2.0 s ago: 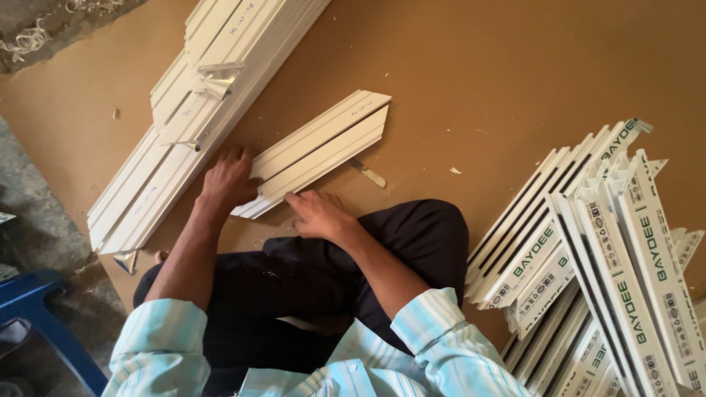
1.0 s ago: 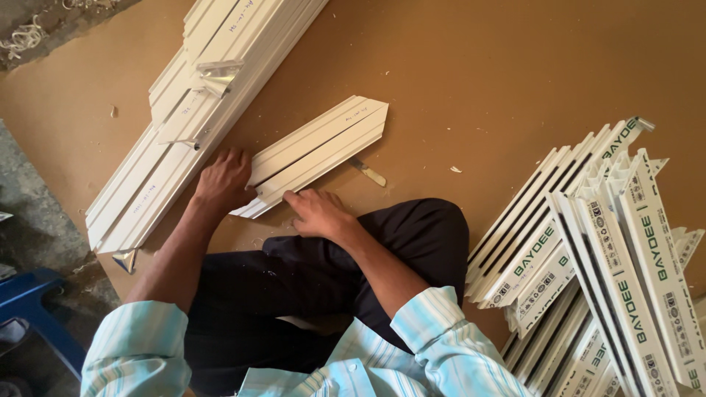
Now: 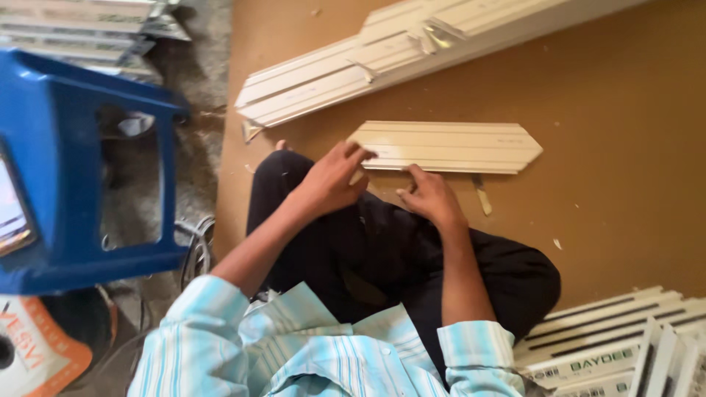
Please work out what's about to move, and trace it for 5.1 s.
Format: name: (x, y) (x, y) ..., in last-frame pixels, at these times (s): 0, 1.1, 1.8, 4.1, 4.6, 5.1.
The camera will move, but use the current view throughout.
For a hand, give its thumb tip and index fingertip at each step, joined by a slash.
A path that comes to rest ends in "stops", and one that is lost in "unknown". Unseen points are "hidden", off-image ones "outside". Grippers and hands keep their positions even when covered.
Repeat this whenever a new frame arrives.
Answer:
long grey weatherstrip: hidden (164, 329) (194, 357) (311, 235) (372, 238) (328, 302)
left hand: (370, 181)/(377, 156) (226, 312)/(223, 305) (221, 352)/(223, 356) unknown
right hand: (400, 195)/(406, 172) (418, 177)/(419, 155) (427, 170)/(428, 149) (633, 149)/(635, 148) (645, 175)/(646, 169) (460, 197)/(454, 184)

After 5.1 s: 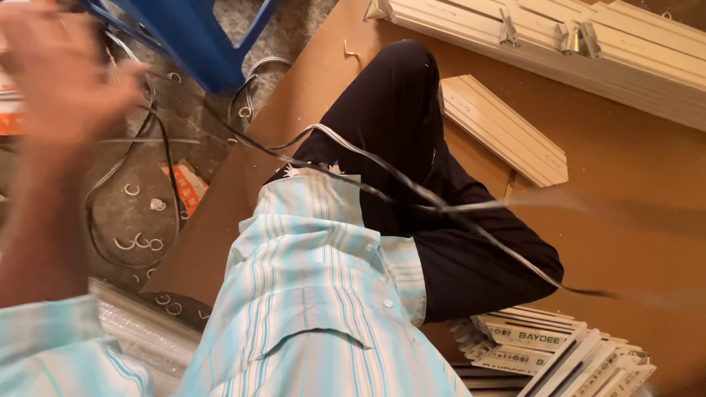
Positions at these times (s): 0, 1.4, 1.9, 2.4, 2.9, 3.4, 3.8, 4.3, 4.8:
long grey weatherstrip: (425, 196) (411, 235) (477, 215) (491, 219) (504, 177) (546, 189) (491, 218) (459, 211) (458, 201)
right hand: (611, 164)/(615, 151) (697, 267)/outside (480, 197)/(501, 173) (512, 236)/(547, 215) (569, 264)/(575, 261) (685, 349)/(690, 353) (578, 191)/(587, 198) (528, 177)/(528, 177) (536, 188)/(530, 193)

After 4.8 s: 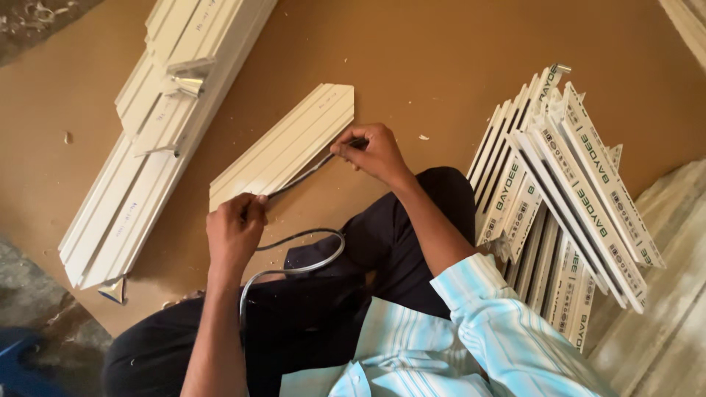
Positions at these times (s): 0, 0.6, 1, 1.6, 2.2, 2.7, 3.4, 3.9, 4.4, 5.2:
long grey weatherstrip: (325, 237) (319, 233) (314, 232) (314, 231) (300, 227) (300, 225) (295, 220) stops
left hand: (261, 194)/(263, 206) (297, 185)/(284, 162) (294, 189)/(292, 190) (290, 181)/(291, 185) (263, 183)/(262, 183) (255, 195)/(254, 196) (253, 203)/(247, 207) stops
right hand: (331, 147)/(336, 150) (298, 194)/(290, 186) (296, 183)/(296, 182) (305, 167)/(306, 166) (341, 123)/(341, 123) (345, 117)/(346, 116) stops

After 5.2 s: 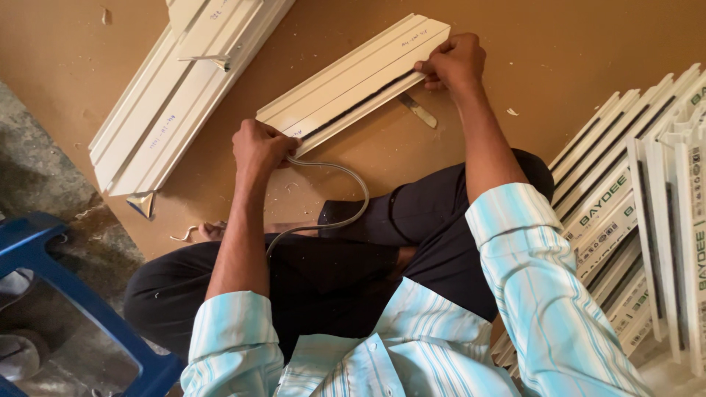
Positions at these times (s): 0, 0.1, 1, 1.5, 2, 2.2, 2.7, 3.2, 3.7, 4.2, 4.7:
long grey weatherstrip: (342, 169) (343, 169) (344, 170) (344, 169) (344, 167) (345, 167) (344, 166) (343, 156) (313, 171) (302, 174) (314, 176)
small knife with pale handle: (418, 110) (418, 110) (418, 110) (418, 110) (418, 110) (418, 110) (418, 110) (416, 105) (414, 100) (422, 100) (380, 166)
left hand: (295, 140)/(287, 143) (295, 140)/(287, 143) (296, 140)/(286, 143) (297, 140)/(287, 142) (301, 136)/(291, 143) (301, 137)/(291, 144) (300, 138)/(291, 145) (312, 126)/(305, 130) (281, 127)/(281, 135) (284, 117)/(281, 129) (326, 128)/(324, 125)
right hand: (422, 60)/(431, 62) (422, 60)/(433, 61) (419, 64)/(437, 51) (424, 64)/(438, 52) (429, 59)/(440, 50) (430, 59)/(441, 52) (429, 58)/(441, 52) (460, 43)/(492, 18) (414, 108)/(428, 88) (425, 108)/(436, 91) (385, 168)/(385, 151)

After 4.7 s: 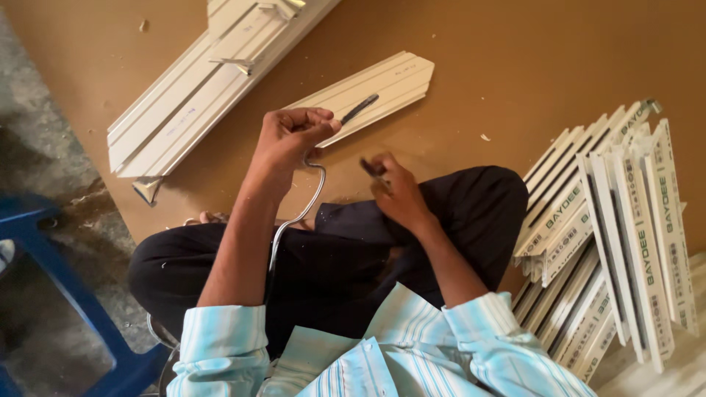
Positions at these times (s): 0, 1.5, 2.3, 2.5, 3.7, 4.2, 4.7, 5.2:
long grey weatherstrip: (320, 169) (364, 163) (369, 161) (369, 160) (374, 168) (374, 162) (375, 161) (374, 168)
left hand: (335, 125)/(332, 125) (370, 162)/(362, 167) (368, 167)/(362, 166) (369, 168)/(362, 166) (381, 179)/(376, 156) (369, 175)/(369, 173) (366, 175)/(368, 170) (366, 182)/(370, 177)
right hand: (378, 177)/(379, 162) (375, 154)/(364, 172) (377, 154)/(372, 174) (378, 153)/(375, 176) (377, 158)/(383, 178) (379, 156)/(380, 175) (379, 159)/(378, 178) (380, 164)/(375, 184)

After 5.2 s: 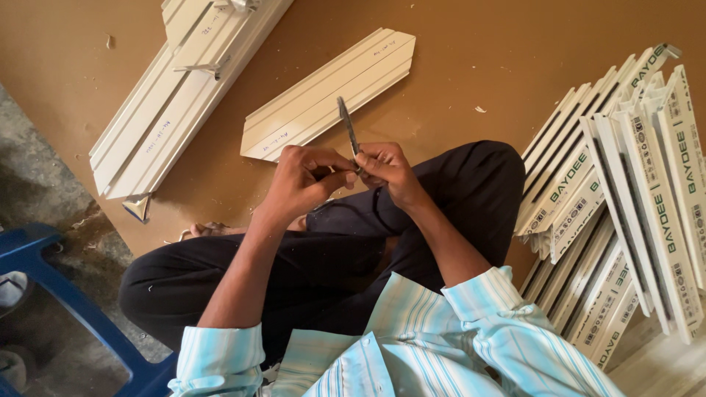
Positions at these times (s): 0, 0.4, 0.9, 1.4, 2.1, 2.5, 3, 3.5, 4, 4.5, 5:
long grey weatherstrip: (357, 160) (358, 161) (360, 161) (361, 161) (362, 167) (364, 173) (362, 161) (356, 158) (361, 156) (342, 152) (340, 150)
small knife with pale handle: (363, 174) (360, 172) (361, 173) (364, 176) (368, 174) (369, 168) (369, 163) (358, 151) (365, 151) (543, 116) (371, 172)
left hand: (349, 176)/(353, 170) (348, 177)/(353, 172) (345, 184)/(355, 174) (349, 179)/(352, 175) (354, 175)/(353, 145) (353, 175)/(359, 135) (345, 161)/(348, 160) (345, 163)/(347, 158) (348, 159)/(346, 159) (332, 156)/(333, 159) (334, 154)/(332, 156)
right hand: (363, 155)/(362, 176) (362, 157)/(364, 175) (364, 158)/(365, 174) (365, 157)/(366, 177) (373, 169)/(361, 184) (373, 170)/(367, 189) (373, 166)/(359, 173) (362, 153)/(360, 161) (376, 157)/(379, 180) (529, 127)/(517, 142) (369, 177)/(363, 190)

